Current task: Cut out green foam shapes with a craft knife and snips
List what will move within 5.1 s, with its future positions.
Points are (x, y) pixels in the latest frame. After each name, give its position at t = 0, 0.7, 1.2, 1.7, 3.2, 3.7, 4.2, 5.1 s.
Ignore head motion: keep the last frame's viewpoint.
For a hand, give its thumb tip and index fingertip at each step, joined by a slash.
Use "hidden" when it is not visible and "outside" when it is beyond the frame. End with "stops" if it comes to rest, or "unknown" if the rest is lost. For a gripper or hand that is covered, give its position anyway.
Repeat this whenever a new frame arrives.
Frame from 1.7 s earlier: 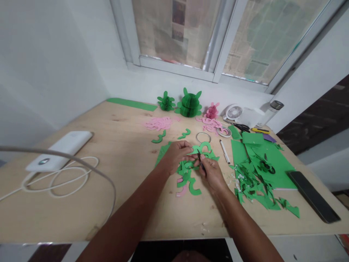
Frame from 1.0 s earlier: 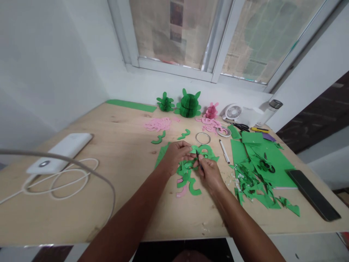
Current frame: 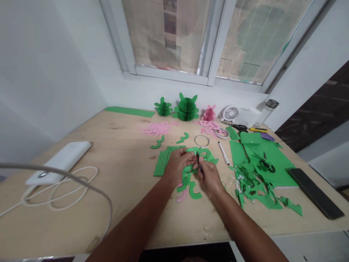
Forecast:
small black thread snips: (198, 159) (198, 160) (199, 160) (198, 161) (195, 164) (194, 165) (194, 168) (195, 164)
curvy green foam piece: (196, 151) (195, 152) (195, 151) (195, 152) (191, 156) (189, 158) stops
left hand: (196, 154)/(193, 155) (196, 154)/(191, 156) (198, 154)/(192, 158) (197, 155)/(192, 157) (193, 156)/(186, 158) (192, 159)/(185, 159) (191, 161)/(184, 160) (192, 157)/(188, 159)
right hand: (200, 156)/(195, 168) (200, 156)/(195, 169) (201, 155)/(196, 168) (200, 156)/(195, 168) (196, 159)/(192, 172) stops

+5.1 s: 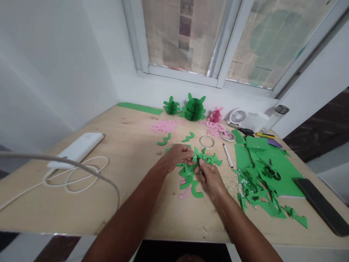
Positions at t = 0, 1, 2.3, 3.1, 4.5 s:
left hand: (197, 156)/(193, 157) (194, 158)/(192, 158) (195, 161)/(193, 162) (198, 163)/(192, 162) (208, 196)/(205, 178)

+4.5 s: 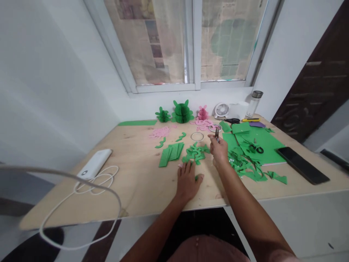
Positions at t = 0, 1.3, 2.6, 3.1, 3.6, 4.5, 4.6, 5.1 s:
small black thread snips: hidden (257, 186) (257, 194) (248, 185) (229, 179) (212, 172) stops
wavy green foam cutout: (161, 143) (161, 143) (161, 143) (161, 143) (161, 143) (162, 141) (167, 141) (178, 145)
stack of green foam strips: (171, 154) (171, 154) (171, 154) (171, 154) (174, 151) (171, 165) stops
left hand: (200, 176)/(196, 163) (200, 169)/(205, 164) (234, 191)/(232, 175) (218, 179)/(220, 181) (175, 154)/(170, 147) (161, 145)/(160, 144) (163, 146)/(163, 145) (174, 139)/(174, 136)

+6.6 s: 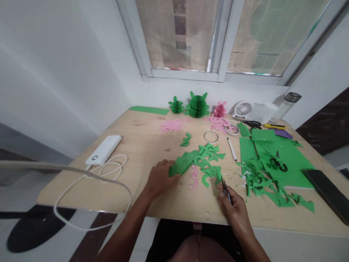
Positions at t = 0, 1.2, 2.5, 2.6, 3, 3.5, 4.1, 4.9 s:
small black thread snips: (225, 188) (225, 189) (225, 192) (225, 191) (225, 188) (223, 191) (225, 191) (212, 154)
stack of green foam strips: (182, 164) (185, 166) (185, 164) (187, 159) (193, 152) (184, 172) (199, 154) (200, 160)
left hand: (176, 174)/(175, 163) (180, 181)/(180, 167) (174, 168)/(175, 171) (175, 168)/(175, 170) (177, 168)/(178, 170) (174, 174)/(175, 175) (188, 138)/(189, 141) (193, 168)/(190, 171)
right hand: (219, 191)/(216, 188) (219, 192)/(215, 189) (219, 193)/(215, 190) (219, 193)/(214, 190) (220, 193)/(215, 191) (219, 194)/(215, 192) (221, 194)/(216, 191) (206, 155)/(207, 164)

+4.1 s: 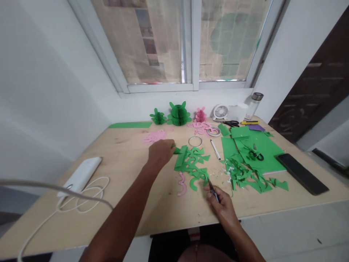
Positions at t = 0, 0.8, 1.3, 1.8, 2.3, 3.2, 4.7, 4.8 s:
small black thread snips: (212, 189) (194, 157) (198, 151) (194, 145) (195, 155) (193, 147) (187, 149) (186, 150)
stack of green foam strips: (181, 159) (177, 163) (177, 159) (177, 159) (167, 158) stops
rectangular green foam strip: hidden (180, 169) (171, 186) (163, 186) (184, 161) (181, 151) (178, 151) (178, 152)
left hand: (170, 146)/(172, 149) (175, 173)/(174, 177) (161, 192)/(163, 192) (151, 193)/(152, 192) (177, 166)/(181, 165) (180, 145)/(179, 148) (177, 148)/(176, 153) (176, 148)/(175, 153)
right hand: (208, 193)/(204, 192) (188, 158)/(191, 167) (191, 155)/(196, 159) (188, 147)/(192, 153) (192, 152)/(192, 160) (186, 151)/(187, 153) (186, 150)/(184, 154) (187, 150)/(184, 156)

